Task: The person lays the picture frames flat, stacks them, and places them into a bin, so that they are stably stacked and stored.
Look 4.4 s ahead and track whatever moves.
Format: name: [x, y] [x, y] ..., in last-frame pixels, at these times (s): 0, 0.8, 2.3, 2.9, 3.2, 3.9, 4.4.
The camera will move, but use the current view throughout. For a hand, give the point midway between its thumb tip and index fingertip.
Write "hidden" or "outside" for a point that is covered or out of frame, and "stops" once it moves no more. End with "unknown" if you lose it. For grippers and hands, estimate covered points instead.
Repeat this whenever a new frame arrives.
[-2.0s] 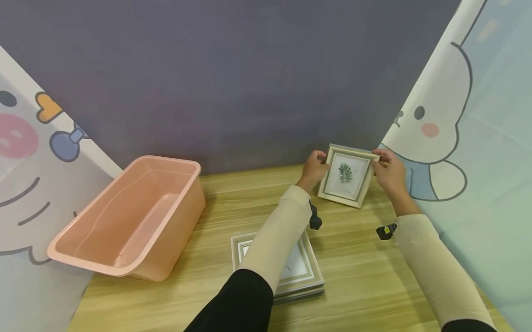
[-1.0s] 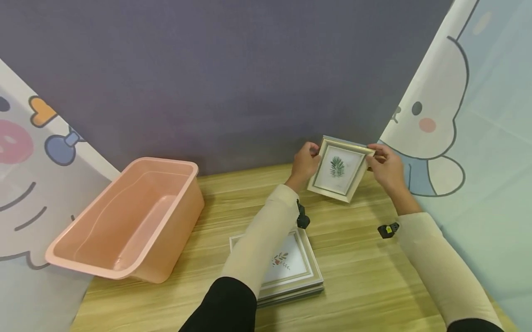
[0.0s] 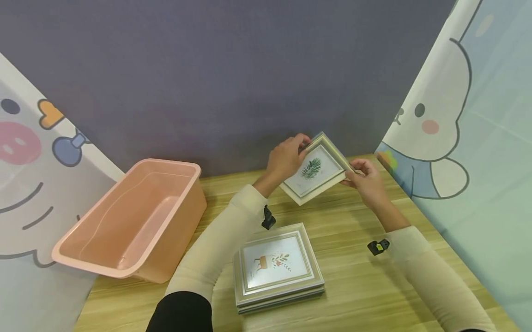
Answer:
cream picture frame with green leaf print: [313, 169] [283, 178] [280, 187] [281, 186] [284, 186] stops
left hand: [309, 145] [301, 157] [298, 165] [297, 167] [284, 170] [257, 171] [249, 166]
right hand: [350, 169] [317, 196] [310, 170] [312, 172] [316, 173] [319, 173] [320, 174]

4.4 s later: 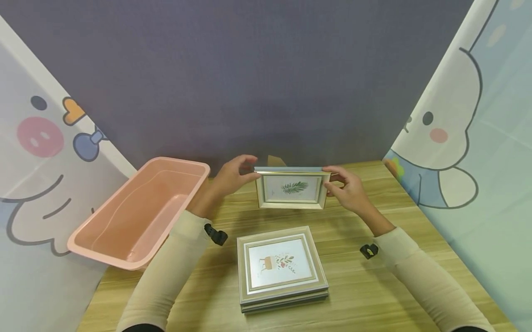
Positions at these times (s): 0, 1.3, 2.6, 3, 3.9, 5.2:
cream picture frame with green leaf print: [292, 188] [287, 190] [285, 192] [284, 190] [275, 219] [277, 252]
left hand: [257, 167] [254, 165] [252, 179] [249, 174] [237, 196] [238, 231]
right hand: [326, 178] [322, 177] [319, 179] [318, 176] [305, 192] [300, 223]

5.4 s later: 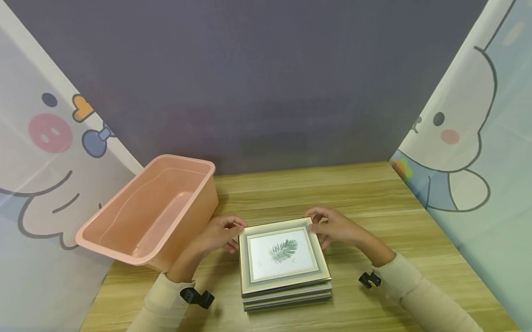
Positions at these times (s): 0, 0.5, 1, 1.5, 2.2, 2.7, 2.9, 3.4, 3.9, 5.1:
pink plastic bin: [153, 213] [153, 213] [153, 213] [153, 213] [154, 214] [153, 214] [158, 212] [173, 208] [191, 203] [244, 186]
left hand: [244, 232] [245, 232] [243, 231] [210, 202] [188, 204] [183, 206] [185, 207] [197, 209] [207, 210] [245, 202]

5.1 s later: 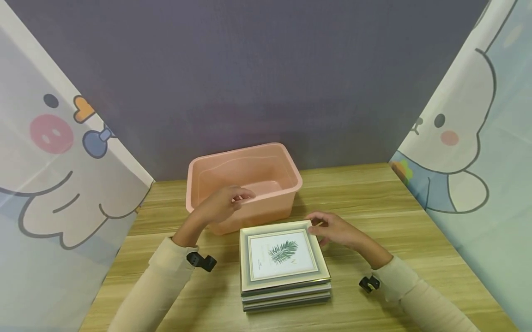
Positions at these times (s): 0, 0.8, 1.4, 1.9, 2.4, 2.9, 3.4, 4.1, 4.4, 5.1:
cream picture frame with green leaf print: [283, 255] [283, 255] [283, 255] [283, 255] [284, 257] [283, 257] [286, 260] [286, 259] [284, 254] [287, 233]
stack of picture frames: [285, 271] [285, 271] [285, 271] [285, 271] [286, 274] [285, 273] [288, 275] [287, 274] [286, 270] [289, 253]
pink plastic bin: [244, 186] [265, 183] stops
left hand: [244, 202] [266, 198] [237, 227] [239, 244] [240, 243] [241, 250] [247, 257] [246, 255] [244, 251] [241, 233]
right hand: [306, 229] [307, 230] [307, 229] [309, 230] [315, 235] [315, 239] [324, 245] [324, 244] [324, 239] [331, 215]

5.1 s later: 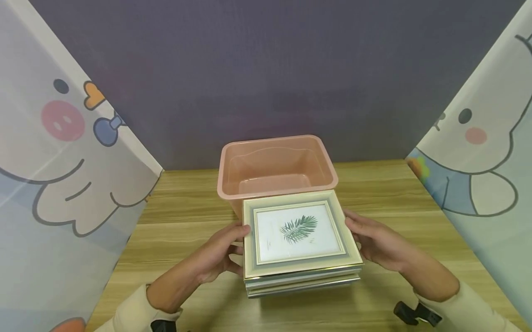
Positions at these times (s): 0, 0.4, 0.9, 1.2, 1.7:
cream picture frame with green leaf print: [298, 231] [301, 215] [302, 189] [299, 164] [291, 128]
stack of picture frames: [299, 252] [304, 238] [305, 215] [301, 190] [294, 155]
left hand: [251, 230] [250, 215] [244, 193] [239, 169] [238, 128]
right hand: [344, 215] [347, 195] [353, 165] [350, 143] [337, 115]

